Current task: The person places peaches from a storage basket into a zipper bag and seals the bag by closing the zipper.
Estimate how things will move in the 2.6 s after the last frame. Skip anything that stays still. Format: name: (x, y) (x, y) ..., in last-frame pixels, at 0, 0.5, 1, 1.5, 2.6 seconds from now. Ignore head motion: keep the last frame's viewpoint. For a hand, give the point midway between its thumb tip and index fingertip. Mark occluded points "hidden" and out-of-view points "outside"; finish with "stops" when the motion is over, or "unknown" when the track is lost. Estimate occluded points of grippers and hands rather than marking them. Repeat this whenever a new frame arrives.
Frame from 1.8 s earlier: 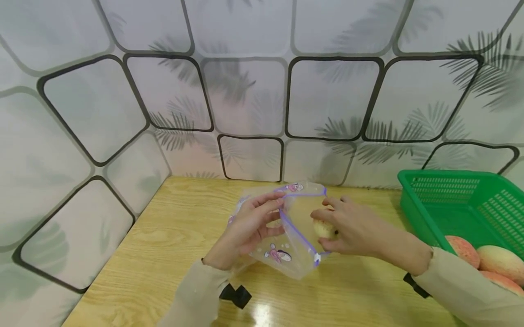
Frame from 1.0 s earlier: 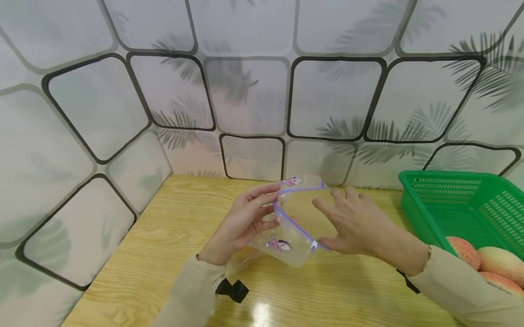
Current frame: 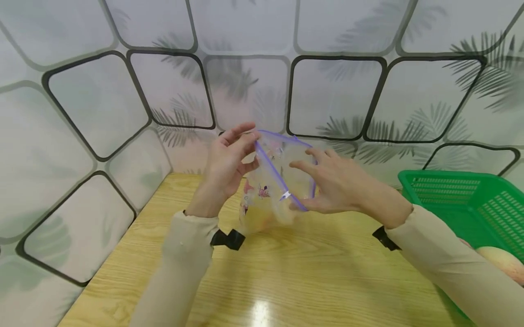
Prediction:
clear zipper bag with purple zip and cartoon print: (277, 182) (289, 212) stops
left hand: (258, 131) (292, 176) (304, 197) (292, 197) (293, 198)
right hand: (290, 186) (305, 214) (325, 215) (335, 213) (404, 203)

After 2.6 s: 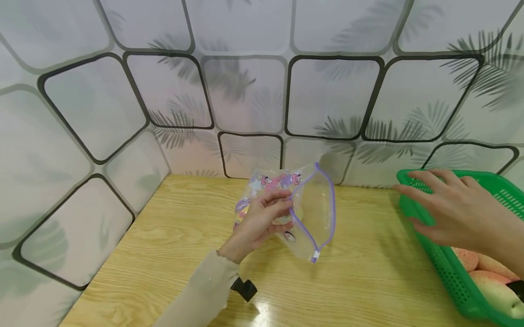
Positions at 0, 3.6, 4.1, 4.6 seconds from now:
red and yellow peach: (496, 291) hidden hidden (493, 219)
right hand: (403, 203) (493, 219) unknown

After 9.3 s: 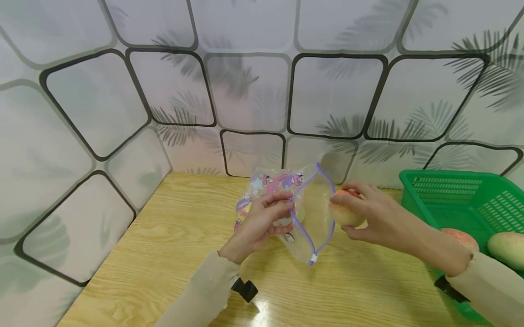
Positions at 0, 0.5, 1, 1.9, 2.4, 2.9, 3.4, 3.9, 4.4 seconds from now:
red and yellow peach: (347, 208) (330, 214) (317, 228) (305, 226) (300, 216) (302, 220) (293, 219) stops
left hand: (292, 200) (292, 200) (289, 199) (283, 189) (278, 179) (280, 194) (278, 199) stops
right hand: (338, 214) (322, 217) (309, 233) (323, 224) (317, 212) (308, 228) (291, 223) (291, 223) (326, 228)

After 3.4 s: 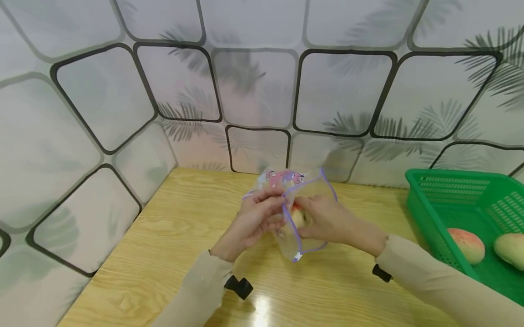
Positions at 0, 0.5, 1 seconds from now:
right hand: (296, 220) (296, 220) (331, 225)

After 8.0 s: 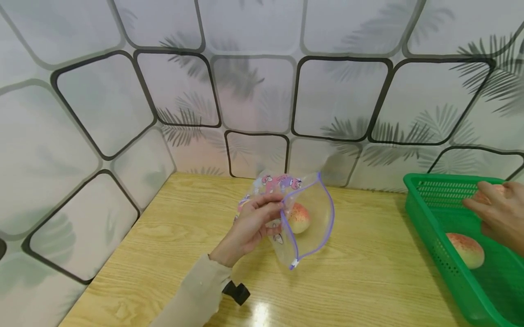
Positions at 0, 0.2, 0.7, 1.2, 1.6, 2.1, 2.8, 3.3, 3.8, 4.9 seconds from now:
yellow peach with pink blush: (494, 195) (493, 197) (486, 200) (480, 198) (475, 198) (459, 198) (437, 199) (416, 202) (394, 206) (356, 219)
right hand: (478, 202) (479, 202) (476, 202) (472, 202) (466, 203) (450, 206) (428, 208) (407, 211) (385, 217) (350, 231)

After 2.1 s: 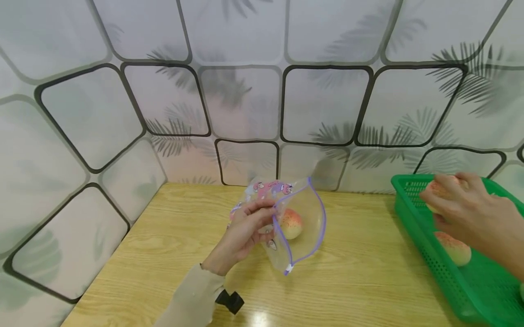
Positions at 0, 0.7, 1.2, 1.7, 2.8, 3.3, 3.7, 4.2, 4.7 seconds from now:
yellow peach with pink blush: (440, 196) (420, 198) (401, 201) (380, 206) (345, 220) (324, 229) (306, 228) (296, 237) (292, 243)
right hand: (433, 204) (412, 207) (393, 211) (372, 217) (340, 233) (320, 243) (303, 244) (294, 250) (304, 249)

